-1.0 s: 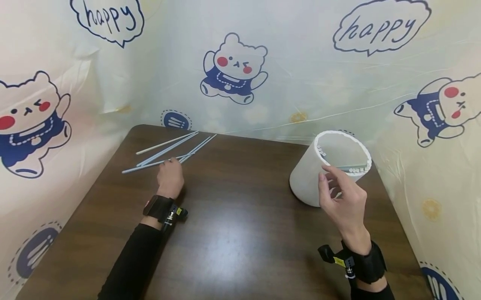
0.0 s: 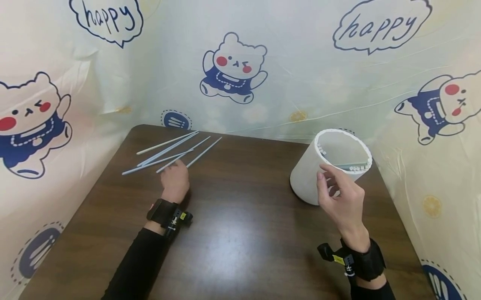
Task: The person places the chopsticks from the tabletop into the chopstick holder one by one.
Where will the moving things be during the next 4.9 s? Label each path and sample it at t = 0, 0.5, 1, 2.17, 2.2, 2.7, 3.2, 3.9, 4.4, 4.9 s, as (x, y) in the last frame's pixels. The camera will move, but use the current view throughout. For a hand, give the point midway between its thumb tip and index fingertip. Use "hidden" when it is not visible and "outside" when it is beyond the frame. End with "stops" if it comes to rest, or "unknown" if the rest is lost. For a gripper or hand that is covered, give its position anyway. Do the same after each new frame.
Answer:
light blue chopstick: (200, 156) (206, 151) (250, 160) (319, 176) (320, 174) (328, 164) hidden hidden hidden hidden
left hand: (177, 171) (201, 152) (239, 179) (312, 189) (314, 185) (325, 168) (323, 166) (199, 155) (135, 164) (121, 175)
right hand: (321, 171) (320, 171) (304, 174) (327, 164) (328, 163) (331, 166) (328, 168) (304, 179) (305, 180) (308, 180)

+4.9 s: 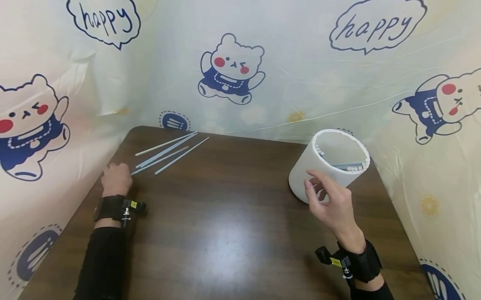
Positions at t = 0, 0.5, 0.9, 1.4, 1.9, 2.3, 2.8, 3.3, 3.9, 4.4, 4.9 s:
light blue chopstick: (154, 163) (159, 149) (175, 136) (247, 166) (300, 178) (317, 154) (332, 135) (330, 142) (328, 150) stops
left hand: (120, 177) (127, 154) (144, 132) (230, 175) (293, 201) (329, 142) (337, 122) (332, 144) (252, 147) (158, 170) (155, 171)
right hand: (306, 180) (308, 177) (303, 175) (284, 174) (303, 170) (330, 143) (326, 144) (330, 143) (329, 152) (318, 161) (322, 164)

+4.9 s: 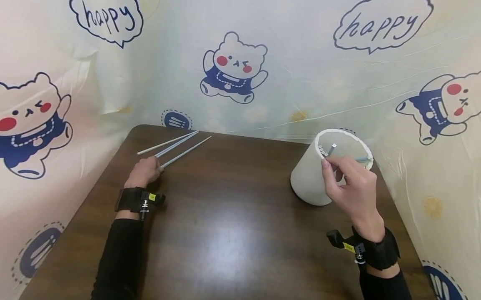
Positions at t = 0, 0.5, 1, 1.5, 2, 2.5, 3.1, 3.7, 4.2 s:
light blue chopstick: (185, 153) (185, 137) (213, 124) (296, 166) hidden hidden hidden hidden hidden
left hand: (157, 170) (165, 130) (203, 109) (289, 167) (326, 165) (339, 151) (321, 163) (221, 156) (144, 165)
right hand: (325, 164) (324, 161) (312, 155) (293, 169) (323, 160) (337, 153) (336, 154) (332, 164) (324, 171)

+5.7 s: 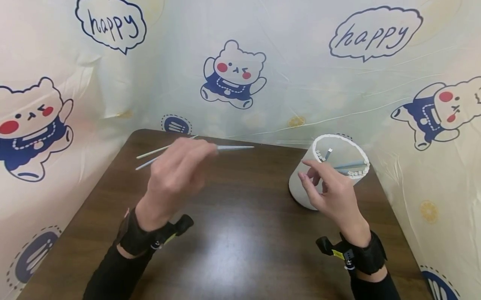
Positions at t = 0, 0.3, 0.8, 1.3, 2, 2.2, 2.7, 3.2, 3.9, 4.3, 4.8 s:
light blue chopstick: (227, 148) (264, 175) (293, 174) (312, 145) hidden hidden hidden hidden hidden hidden hidden
light blue chopstick: (147, 163) (147, 163) (147, 163) (147, 163) (147, 163) (147, 163) (147, 163) (147, 163) (164, 135) (204, 139) (266, 146)
left hand: (207, 148) (249, 189) (283, 186) (307, 149) (311, 149) (289, 153) (181, 151) (134, 169) (133, 131) (158, 108) (246, 148)
right hand: (302, 171) (289, 174) (304, 166) (314, 147) (317, 148) (315, 150) (310, 162) (307, 165) (314, 163) (309, 163) (295, 162)

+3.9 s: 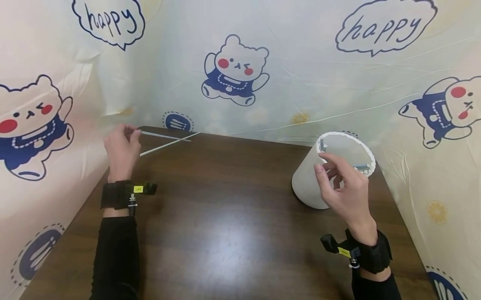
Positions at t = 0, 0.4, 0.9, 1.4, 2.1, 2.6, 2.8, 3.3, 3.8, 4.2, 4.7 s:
light blue chopstick: (162, 136) (197, 140) (268, 149) (306, 179) hidden hidden hidden hidden hidden hidden hidden
left hand: (133, 129) (157, 107) (247, 150) (302, 194) (332, 154) (313, 159) (298, 158) (215, 143) (142, 153) (138, 159) (136, 143)
right hand: (319, 163) (313, 163) (298, 163) (313, 171) (331, 152) (328, 153) (327, 155) (319, 161) (312, 170) (316, 173) (321, 170)

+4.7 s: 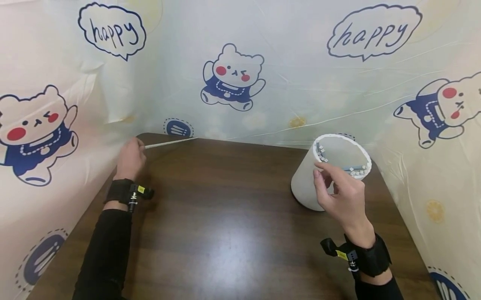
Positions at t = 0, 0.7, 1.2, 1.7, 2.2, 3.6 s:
pale green chopstick: (167, 143) (201, 147) (249, 153) (278, 198) (311, 173) hidden
left hand: (138, 149) (168, 105) (239, 157) (275, 215) (304, 185) (307, 170)
right hand: (315, 170) (313, 168) (296, 169) (286, 188) (321, 166) (329, 163)

